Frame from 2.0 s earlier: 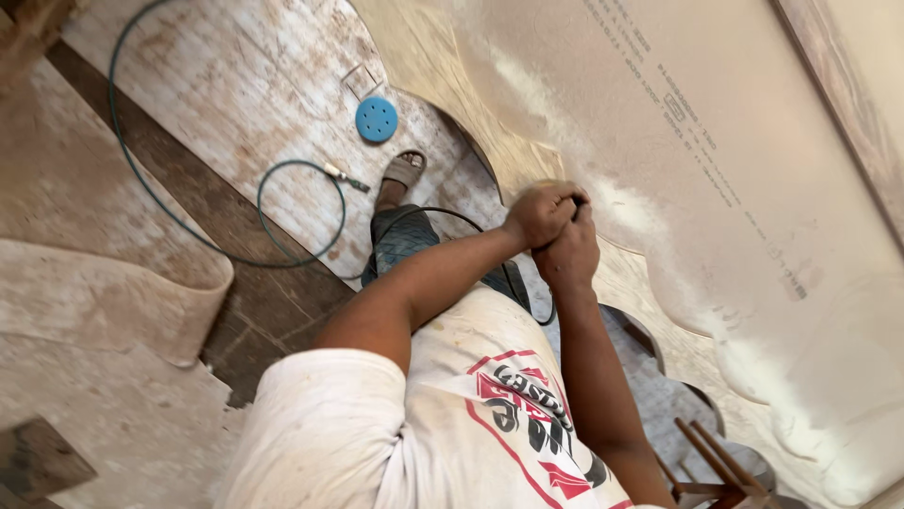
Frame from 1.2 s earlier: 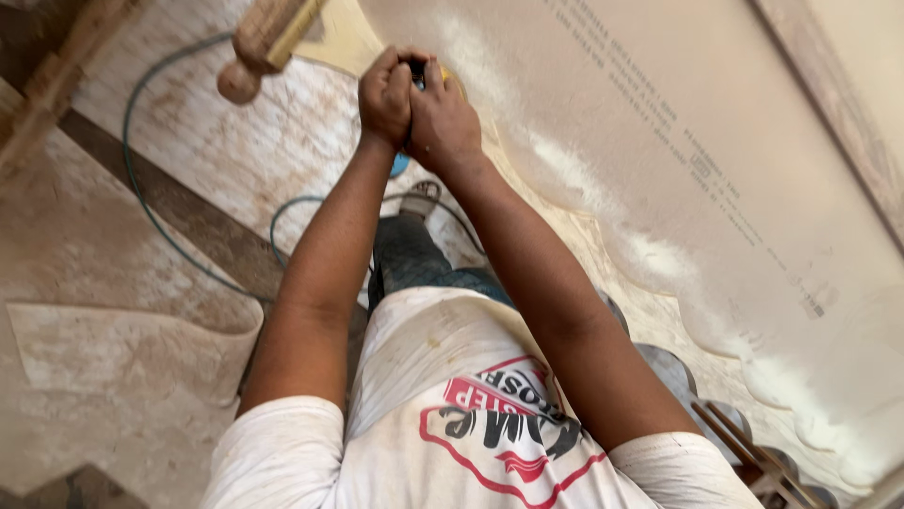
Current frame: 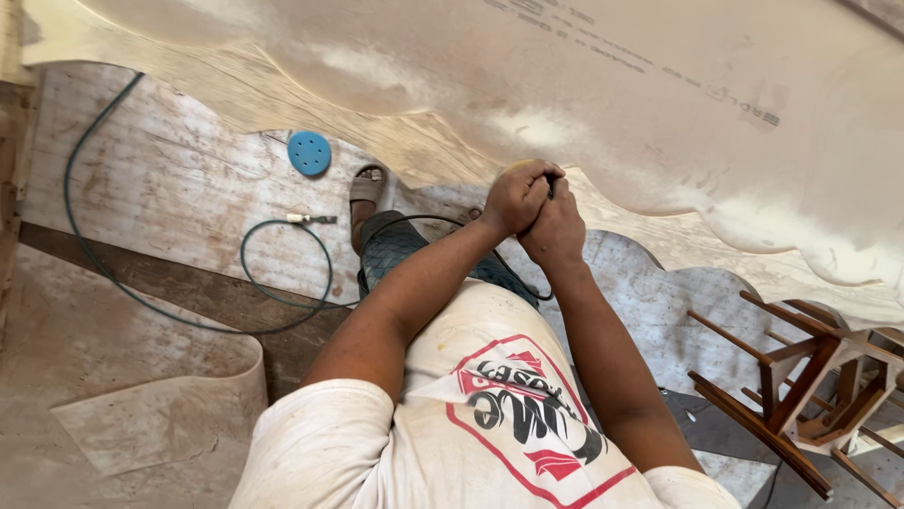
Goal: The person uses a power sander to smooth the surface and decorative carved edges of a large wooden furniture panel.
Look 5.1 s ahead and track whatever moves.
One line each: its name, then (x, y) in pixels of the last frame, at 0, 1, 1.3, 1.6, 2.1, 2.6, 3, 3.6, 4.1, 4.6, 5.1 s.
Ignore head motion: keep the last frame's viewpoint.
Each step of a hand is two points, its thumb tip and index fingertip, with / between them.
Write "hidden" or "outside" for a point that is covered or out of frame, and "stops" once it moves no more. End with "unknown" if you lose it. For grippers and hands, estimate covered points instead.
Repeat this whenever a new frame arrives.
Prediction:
yellow and black power sander: (545, 184) (342, 135) (409, 150) (540, 178) (547, 170) (390, 136) (205, 63) (218, 88) (427, 179) (612, 239) (488, 193)
left hand: (539, 177)/(554, 172) (318, 134)/(340, 122) (390, 145)/(414, 136) (536, 171)/(553, 166) (551, 167)/(564, 162) (373, 129)/(393, 118) (180, 58)/(202, 46) (184, 84)/(202, 69) (408, 172)/(431, 167) (607, 231)/(622, 230) (479, 186)/(501, 182)
right hand: (514, 213)/(534, 179) (339, 172)/(331, 139) (401, 188)/(400, 158) (510, 216)/(533, 185) (519, 198)/(549, 164) (380, 175)/(382, 146) (218, 119)/(197, 72) (228, 125)/(214, 100) (412, 213)/(415, 190) (561, 254)/(607, 230) (467, 223)/(481, 191)

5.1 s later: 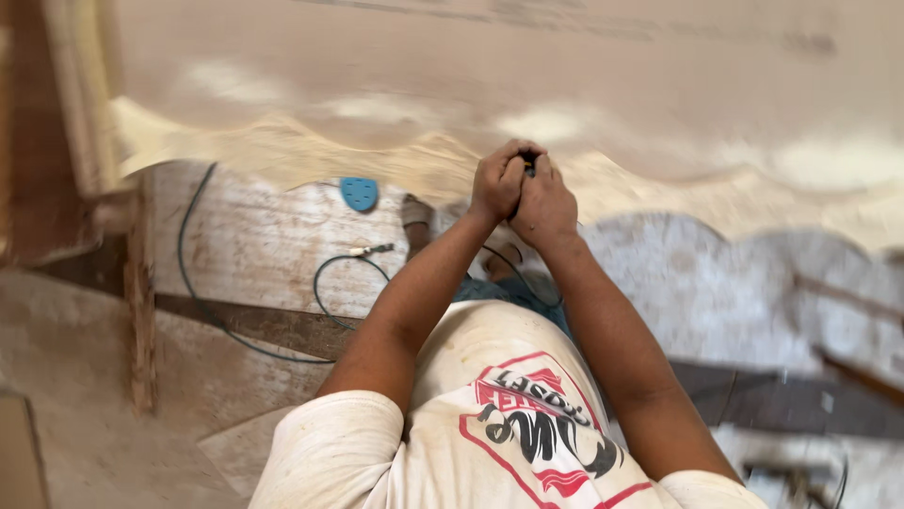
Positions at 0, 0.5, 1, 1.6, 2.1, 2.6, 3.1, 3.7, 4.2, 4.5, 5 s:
yellow and black power sander: (528, 165) (386, 147) (410, 146) (536, 163) (460, 158) (349, 138) (460, 145) (561, 179) (424, 137) (296, 112) (322, 142)
left hand: (517, 159)/(539, 151) (372, 146)/(386, 133) (397, 144)/(415, 132) (522, 157)/(538, 146) (448, 156)/(467, 146) (325, 142)/(342, 128) (442, 146)/(462, 135) (558, 178)/(570, 167) (407, 131)/(424, 121) (274, 109)/(290, 101) (291, 145)/(308, 131)
right hand: (512, 201)/(522, 166) (391, 193)/(381, 162) (412, 190)/(409, 158) (523, 199)/(525, 164) (450, 197)/(455, 162) (349, 178)/(337, 149) (457, 189)/(453, 157) (545, 217)/(552, 184) (420, 173)/(413, 142) (304, 153)/(287, 119) (327, 183)/(313, 157)

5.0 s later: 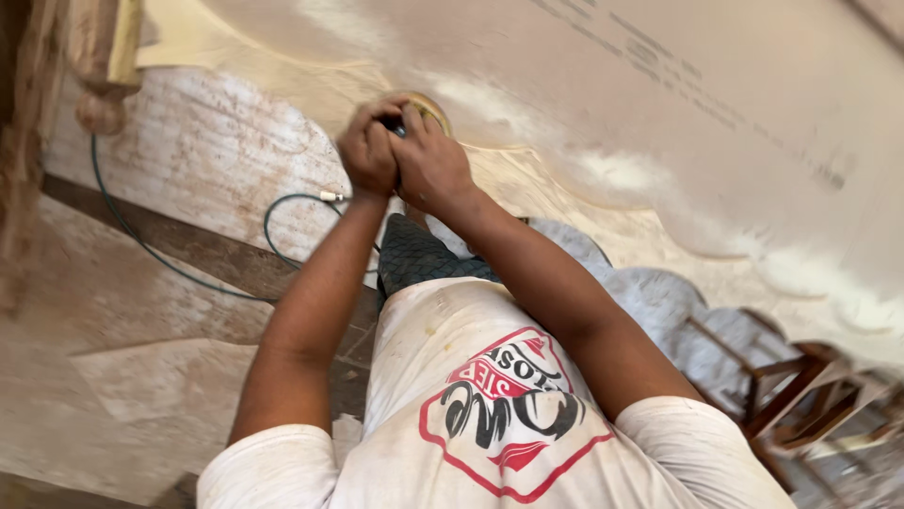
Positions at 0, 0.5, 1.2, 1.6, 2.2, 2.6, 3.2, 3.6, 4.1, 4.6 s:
yellow and black power sander: (404, 123) (583, 212) (608, 234) (496, 165) (318, 72) (338, 62) (392, 108) (452, 179) (579, 267) (480, 208)
left hand: (373, 118)/(395, 108) (579, 205)/(593, 208) (624, 237)/(632, 231) (487, 157)/(507, 149) (306, 67)/(327, 52) (320, 58)/(345, 39) (371, 98)/(401, 88) (437, 176)/(465, 170) (579, 269)/(594, 265) (470, 207)/(494, 202)
right hand: (393, 167)/(387, 134) (556, 240)/(572, 209) (578, 255)/(612, 228) (466, 202)/(486, 165) (315, 138)/(317, 88) (338, 124)/(336, 72) (373, 148)/(378, 113) (428, 215)/(440, 187) (534, 280)/(581, 257) (455, 235)/(476, 205)

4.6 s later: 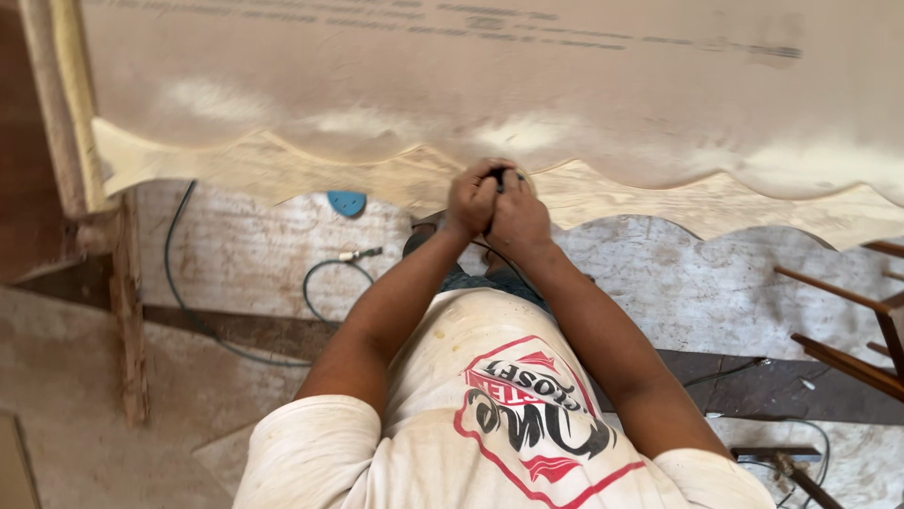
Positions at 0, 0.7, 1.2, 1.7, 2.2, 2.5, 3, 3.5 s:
yellow and black power sander: (500, 180) (259, 149) (101, 99) (184, 118) (432, 170) (579, 169) (569, 153) (410, 135)
left hand: (488, 179)/(509, 167) (234, 153)/(245, 132) (79, 111)/(88, 91) (158, 124)/(170, 102) (411, 172)/(428, 155) (570, 164)/(590, 156) (561, 145)/(581, 143) (387, 134)/(406, 124)
right hand: (489, 213)/(498, 180) (271, 185)/(263, 164) (130, 151)/(103, 121) (209, 157)/(178, 128) (434, 209)/(426, 185) (561, 197)/(574, 171) (548, 184)/(566, 157) (404, 172)/(404, 151)

